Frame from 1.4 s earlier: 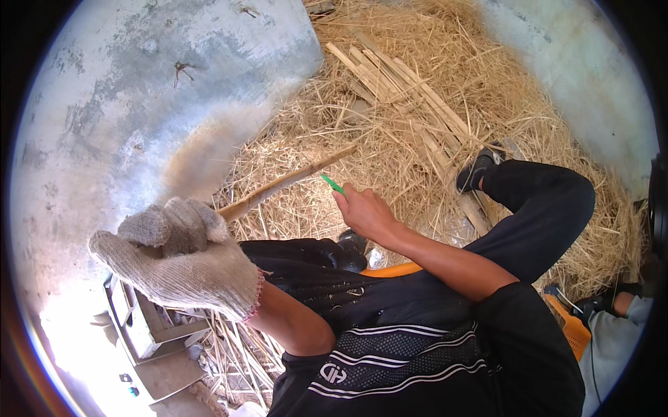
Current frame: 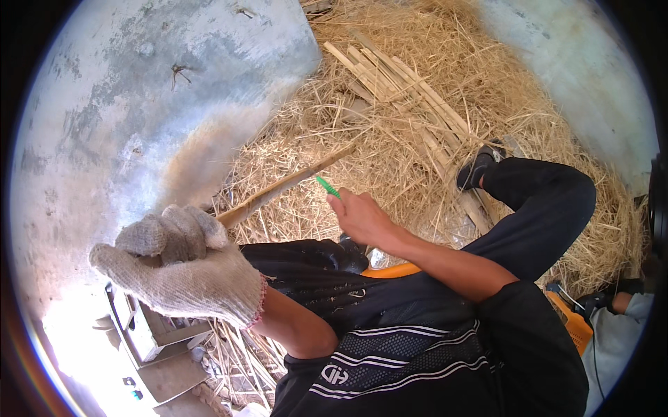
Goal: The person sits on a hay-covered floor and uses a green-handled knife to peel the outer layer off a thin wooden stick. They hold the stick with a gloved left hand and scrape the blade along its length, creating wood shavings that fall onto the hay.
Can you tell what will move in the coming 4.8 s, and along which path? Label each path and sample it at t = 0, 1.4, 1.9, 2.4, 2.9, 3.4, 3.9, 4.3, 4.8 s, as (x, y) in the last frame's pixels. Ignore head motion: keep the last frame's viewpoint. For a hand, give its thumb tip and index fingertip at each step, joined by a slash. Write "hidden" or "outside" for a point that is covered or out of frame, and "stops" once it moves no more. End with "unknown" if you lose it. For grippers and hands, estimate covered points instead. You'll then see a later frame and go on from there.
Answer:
thin wooden stick: (267, 194) (269, 190) (283, 187) (282, 187) (294, 180) (289, 183) (290, 187) (303, 181) (284, 188)
green-handled knife: (328, 188) (318, 185) (310, 187) (315, 187) (356, 179) (336, 180) (329, 179) (350, 176) (320, 190)
left hand: (93, 257)/(152, 237) (95, 241)/(161, 254) (101, 244)/(181, 258) (99, 240)/(174, 258) (98, 230)/(175, 251) (95, 238)/(166, 233) (96, 249)/(164, 234) (98, 247)/(184, 236) (95, 249)/(166, 239)
right hand: (330, 195)/(342, 202) (322, 197)/(335, 202) (322, 197)/(335, 208) (322, 200)/(334, 203) (354, 182)/(362, 188) (337, 190)/(349, 201) (329, 193)/(337, 195) (351, 185)/(359, 193) (322, 204)/(334, 214)

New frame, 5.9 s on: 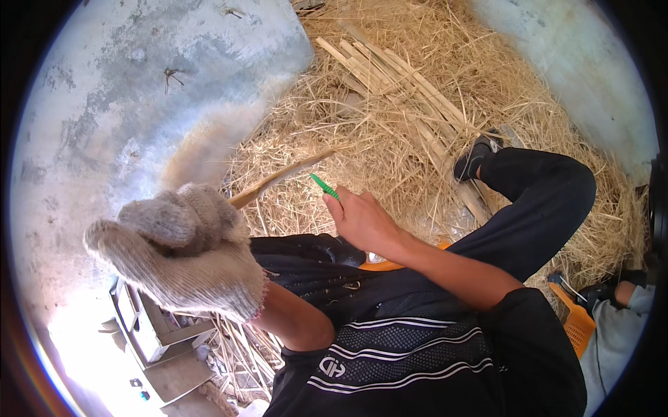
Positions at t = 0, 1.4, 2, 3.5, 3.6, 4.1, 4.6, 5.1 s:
thin wooden stick: (267, 181) (272, 184) (267, 175) (290, 171) (285, 176) (278, 178) (270, 186) (258, 195)
green-handled knife: (326, 187) (324, 182) (325, 209) (343, 182) (319, 187) (319, 186) (315, 184) (294, 196)
left hand: (94, 236)/(174, 253) (96, 245)/(177, 265) (110, 248)/(180, 248) (100, 240)/(184, 259) (99, 242)/(183, 263) (102, 238)/(168, 232) (92, 250)/(148, 238) (92, 258)/(148, 245)
right hand: (324, 195)/(337, 204) (323, 197)/(335, 201) (334, 219)/(345, 221) (344, 190)/(355, 196) (324, 197)/(338, 204) (321, 196)/(335, 201) (314, 197)/(327, 203) (298, 215)/(310, 213)

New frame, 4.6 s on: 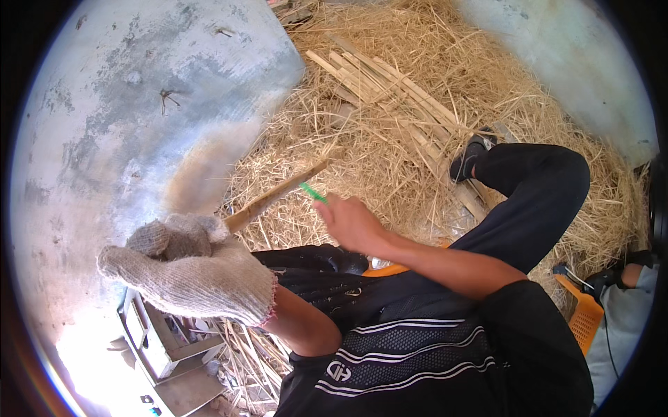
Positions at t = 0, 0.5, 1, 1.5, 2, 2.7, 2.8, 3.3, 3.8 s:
thin wooden stick: (269, 197) (258, 206) (257, 207) (258, 204) (266, 194) (264, 189) (255, 192) (266, 186) (278, 188)
green-handled knife: (315, 195) (295, 207) (325, 193) (294, 205) (324, 186) (347, 197) (368, 189) (323, 186) (326, 189)
left hand: (103, 259)/(157, 248) (103, 267)/(156, 255) (111, 260)/(156, 259) (107, 266)/(157, 258) (110, 242)/(166, 249) (106, 248)/(172, 259) (105, 253)/(167, 266) (113, 242)/(175, 255) (114, 244)/(178, 248)
right hand: (315, 207)/(328, 212) (300, 225)/(312, 223) (322, 204)/(334, 208) (304, 213)/(319, 218) (319, 198)/(332, 206) (346, 208)/(364, 210) (370, 198)/(389, 204) (321, 195)/(337, 203) (328, 197)/(342, 207)

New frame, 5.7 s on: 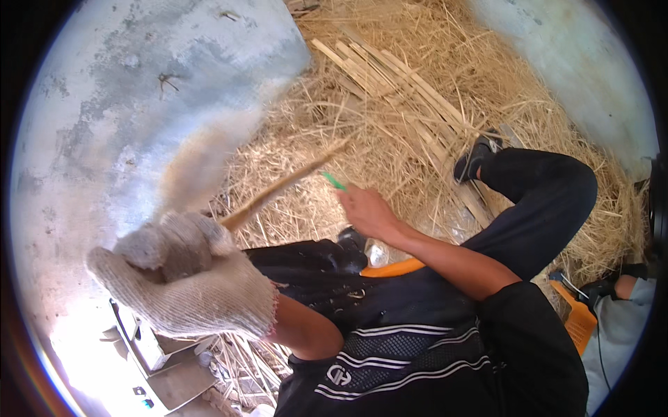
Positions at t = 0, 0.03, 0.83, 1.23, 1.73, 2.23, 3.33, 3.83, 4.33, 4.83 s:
thin wooden stick: (269, 194) (263, 198) (280, 191) (283, 197) (285, 193) (282, 199) (268, 198) (267, 205) (280, 193) (286, 192)
green-handled knife: (335, 181) (322, 187) (286, 217) (290, 212) (298, 208) (363, 221) (282, 224) (317, 203) (298, 201) (334, 193)
left hand: (96, 266)/(160, 265) (96, 264)/(160, 263) (98, 263)/(165, 260) (95, 263)/(160, 253) (97, 264)/(165, 253) (93, 262)/(169, 263) (95, 259)/(162, 268) (98, 267)/(169, 275) (98, 270)/(185, 278) (103, 296)/(200, 286)
right hand: (339, 192)/(348, 197) (333, 195)/(342, 200) (299, 228)/(310, 228) (299, 231)/(312, 232) (304, 225)/(319, 231) (354, 225)/(364, 224) (291, 237)/(309, 236) (319, 216)/(334, 221) (311, 214)/(323, 218) (331, 203)/(345, 213)

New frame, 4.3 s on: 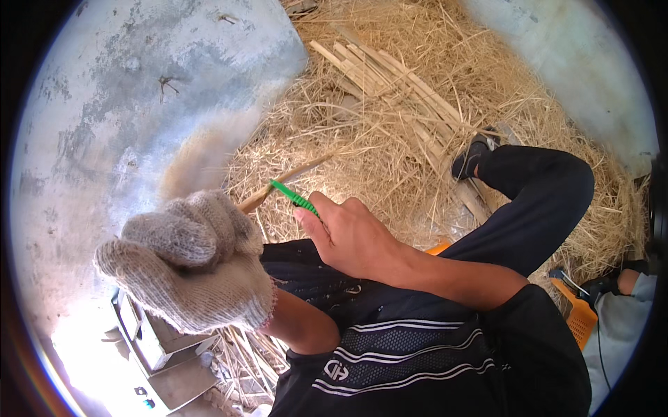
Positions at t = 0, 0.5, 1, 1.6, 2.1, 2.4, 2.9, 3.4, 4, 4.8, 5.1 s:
thin wooden stick: (273, 185) (278, 184) (274, 191) (269, 190) (268, 192) (270, 191) (268, 185) (243, 198) (248, 203) (237, 209) (240, 208)
green-handled knife: (295, 198) (331, 190) (300, 198) (327, 187) (291, 197) (301, 186) (343, 173) (275, 202) (319, 183) (295, 189) (321, 180)
left hand: (102, 253)/(184, 263) (106, 278)/(198, 270) (104, 266)/(185, 277) (95, 237)/(159, 251) (96, 246)/(161, 268) (98, 244)/(156, 255) (99, 235)/(155, 240) (95, 251)/(141, 243) (98, 259)/(144, 240) (98, 267)/(138, 246) (98, 260)/(137, 244)
right hand: (308, 211)/(320, 215) (327, 201)/(342, 211) (310, 205)/(325, 212) (321, 196)/(336, 203) (303, 206)/(318, 207) (310, 197)/(324, 198) (333, 191)/(344, 188) (291, 207)/(302, 212) (318, 191)/(328, 197) (305, 202)/(316, 204) (317, 191)/(329, 194)

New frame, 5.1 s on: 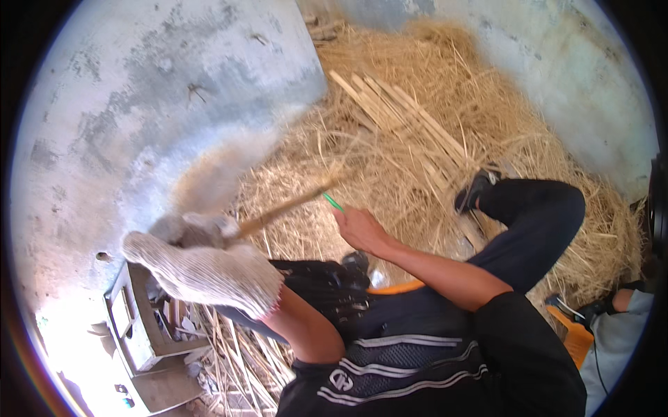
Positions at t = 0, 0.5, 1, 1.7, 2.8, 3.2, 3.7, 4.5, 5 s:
thin wooden stick: (278, 212) (293, 202) (280, 209) (293, 203) (298, 200) (297, 197) (303, 196) stops
green-handled knife: (334, 203) (324, 200) (289, 245) (319, 212) (318, 213) (311, 223) (339, 205) (360, 204) (315, 212)
left hand: (126, 239)/(171, 231) (132, 235)/(186, 229) (125, 237)/(173, 230) (134, 232)/(186, 226) (139, 227)/(194, 227) (141, 231)/(199, 224) (142, 227)/(201, 216) (145, 225)/(208, 221) (140, 228)/(211, 231)
right hand: (330, 213)/(341, 217) (324, 213)/(335, 223) (298, 254)/(309, 252) (325, 218)/(336, 228) (330, 223)/(340, 229) (322, 229)/(332, 234) (335, 218)/(343, 225) (356, 207)/(365, 214) (326, 221)/(336, 233)

